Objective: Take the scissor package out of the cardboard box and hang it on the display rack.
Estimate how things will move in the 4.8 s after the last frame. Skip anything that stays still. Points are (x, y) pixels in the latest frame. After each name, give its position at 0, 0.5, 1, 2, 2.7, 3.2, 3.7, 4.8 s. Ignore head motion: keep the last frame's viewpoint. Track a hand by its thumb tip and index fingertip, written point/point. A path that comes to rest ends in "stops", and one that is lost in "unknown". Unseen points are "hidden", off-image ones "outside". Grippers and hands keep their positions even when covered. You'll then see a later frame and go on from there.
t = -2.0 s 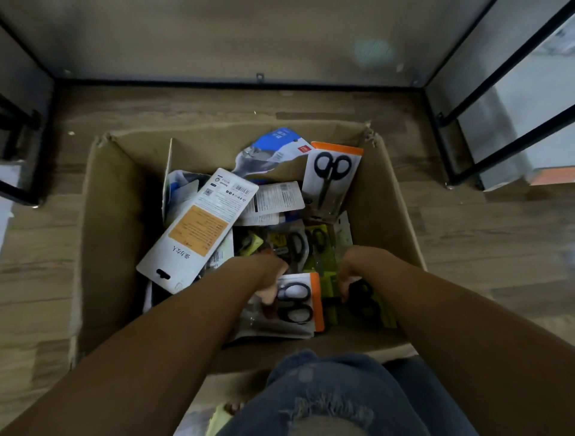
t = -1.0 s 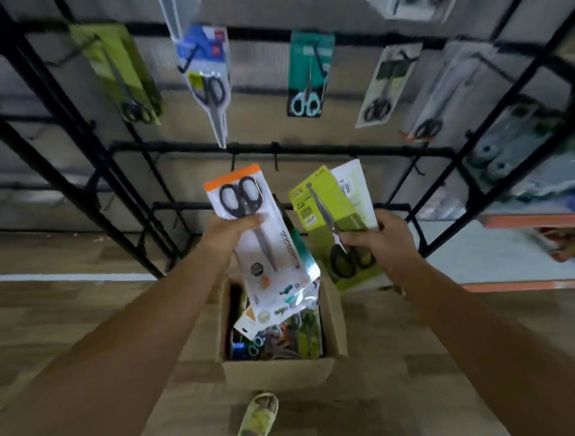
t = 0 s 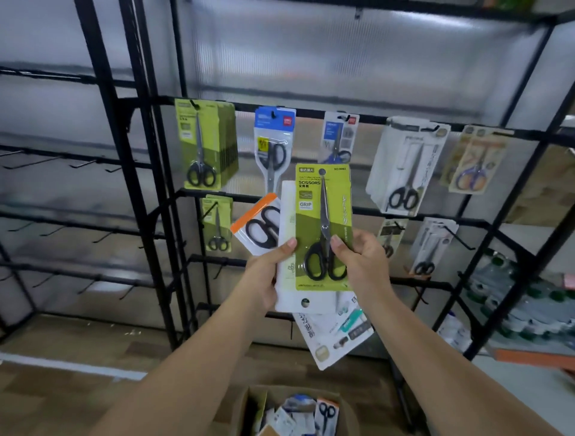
white and orange scissors package: (270, 238) (148, 251) (128, 253) (169, 257) (166, 261) (171, 270) (159, 262) (146, 251)
teal scissors package: (351, 320) (208, 307) (172, 304) (209, 295) (195, 303) hidden hidden (187, 282)
green scissors package: (323, 227) (211, 241) (181, 245) (197, 202) (197, 202) (197, 202) (197, 202) hidden
green scissors package: (289, 256) (190, 269) (169, 271) (205, 254) (211, 242) (190, 245) (186, 265) (209, 223)
left hand: (301, 246)/(302, 247) (171, 259)/(175, 259) (149, 259)/(148, 257) (163, 230)/(180, 241) (147, 224)/(171, 229) (162, 243)/(161, 244) (154, 241)/(154, 239) (125, 227)/(129, 238)
right hand: (329, 237)/(333, 233) (221, 251)/(231, 228) (194, 255)/(210, 232) (202, 256)/(202, 251) (228, 224)/(216, 228) (202, 232)/(195, 220) (191, 241)/(203, 225) (183, 232)/(184, 250)

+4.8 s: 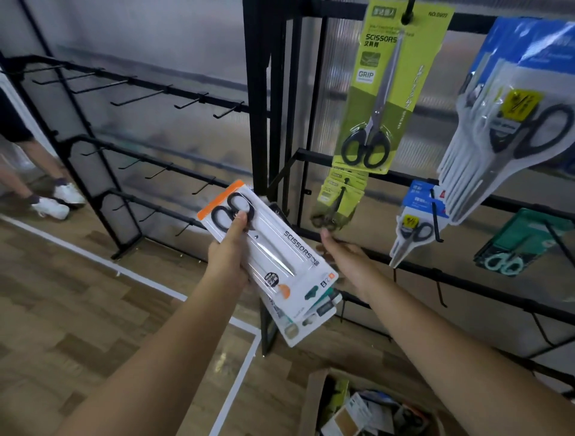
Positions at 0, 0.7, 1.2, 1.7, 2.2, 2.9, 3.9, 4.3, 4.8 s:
white and orange scissors package: (268, 247) (300, 231) (348, 238) (366, 216) (368, 194) outside outside outside outside
teal scissors package: (319, 303) hidden hidden (327, 190) (318, 162) (500, 154) outside outside outside
white package of black scissors: hidden hidden hidden hidden hidden (459, 164) outside outside outside
white package of black scissors: hidden hidden hidden hidden hidden (432, 116) outside outside outside
left hand: (247, 213)/(246, 222) (272, 193)/(295, 193) (289, 267)/(302, 231) (288, 266)/(313, 246) (324, 241)/(364, 252) (517, 261)/(534, 256) outside outside outside
right hand: (318, 230)/(311, 247) (328, 265)/(329, 242) (399, 213)/(417, 196) (343, 222)/(364, 197) (356, 200)/(395, 167) (569, 271)/outside outside outside outside

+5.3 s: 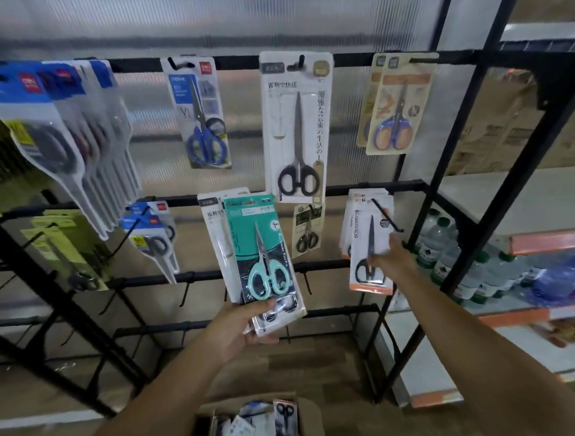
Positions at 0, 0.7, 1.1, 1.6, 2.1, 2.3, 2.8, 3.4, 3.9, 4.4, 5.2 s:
white and orange scissors package: (373, 247) (345, 244) stops
teal scissors package: (259, 252) (240, 283) (245, 292) (230, 285) (226, 286) (217, 292) (217, 289) (218, 297) (221, 217) stops
white package of black scissors: (247, 267) (204, 281) (166, 297) (142, 306) (142, 296) (143, 295) (132, 295) (139, 291) (157, 292) (233, 239) (315, 145)
white package of black scissors: (216, 236) (169, 271) (108, 291) (82, 303) (82, 295) (84, 295) (72, 298) (75, 292) (97, 295) (164, 253) (213, 166)
left hand: (277, 307)/(277, 289) (236, 334)/(239, 319) (177, 333)/(178, 325) (158, 341)/(163, 330) (156, 329)/(161, 319) (156, 327)/(163, 317) (148, 327)/(153, 320) (155, 322)/(161, 316) (171, 327)/(174, 322) (194, 319)/(211, 298) (241, 243)/(246, 217)
right hand: (365, 259)/(381, 238) (257, 308)/(257, 291) (265, 300)/(267, 265) (254, 296)/(262, 261) (250, 295)/(259, 262) (239, 296)/(249, 262) (242, 292)/(252, 261) (242, 297)/(250, 269) (224, 276)/(231, 267) (252, 287)/(254, 274) (337, 178)/(354, 135)

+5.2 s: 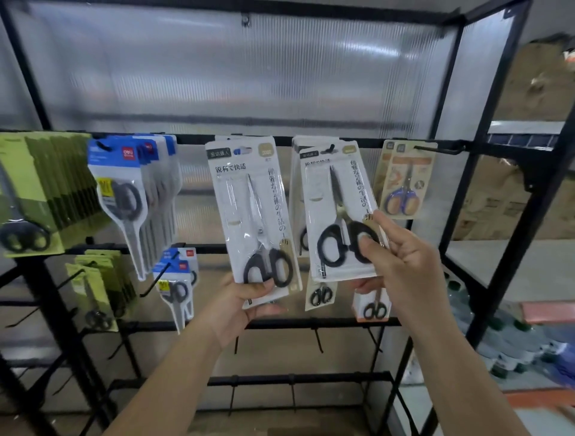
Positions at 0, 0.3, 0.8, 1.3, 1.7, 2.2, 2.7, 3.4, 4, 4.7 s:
white package of black scissors: (341, 211) (327, 208) (328, 139) hidden hidden hidden hidden hidden hidden hidden
white package of black scissors: (253, 221) (249, 224) (327, 221) (337, 211) (317, 203) stops
left hand: (275, 289)/(278, 267) (271, 291)/(273, 267) (327, 279)/(323, 255) (332, 236)/(306, 255) (293, 282)/(283, 285) (205, 414)/(198, 421) outside outside outside outside
right hand: (360, 238)/(373, 205) (337, 262)/(341, 227) (334, 254)/(360, 198) (356, 220)/(346, 200) (337, 284)/(331, 276) (273, 419)/(279, 411) outside outside outside outside

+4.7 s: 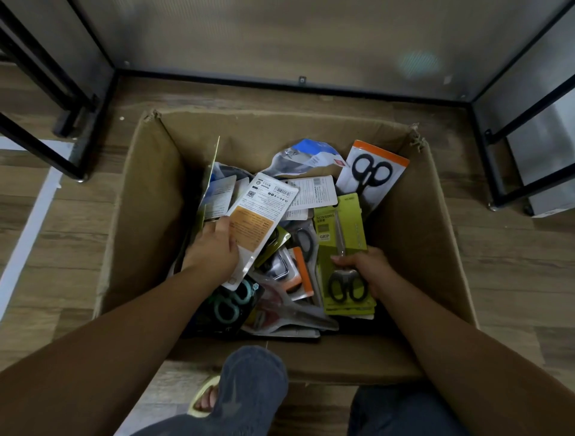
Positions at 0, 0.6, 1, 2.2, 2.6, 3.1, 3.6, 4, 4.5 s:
green scissors package: (342, 259) (461, 161) hidden hidden hidden hidden hidden hidden hidden
bunch of green scissors packages: (352, 211) (498, 173) hidden hidden hidden hidden hidden hidden hidden
left hand: (231, 235)/(226, 216) (257, 214)/(246, 219) unknown
right hand: (328, 262)/(332, 251) (436, 171)/(458, 164) unknown

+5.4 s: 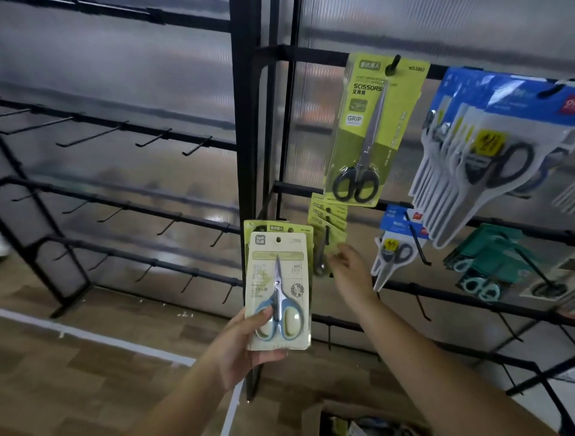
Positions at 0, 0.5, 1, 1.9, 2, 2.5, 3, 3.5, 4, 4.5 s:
cream package of blue scissors: (279, 290) (291, 292) (339, 317) (561, 358) outside outside outside outside outside outside
bunch of green scissors packages: (277, 227) (297, 233) (344, 257) (519, 346) (541, 347) (556, 318) outside outside outside outside
left hand: (277, 317)/(283, 307) (292, 316)/(300, 305) (341, 343)/(350, 330) (572, 405)/(549, 389) outside/(572, 387) (571, 348)/(568, 339) outside outside outside outside/(557, 336)
right hand: (326, 255)/(325, 248) (314, 317)/(324, 298) (365, 339)/(370, 339) outside outside outside outside outside outside outside

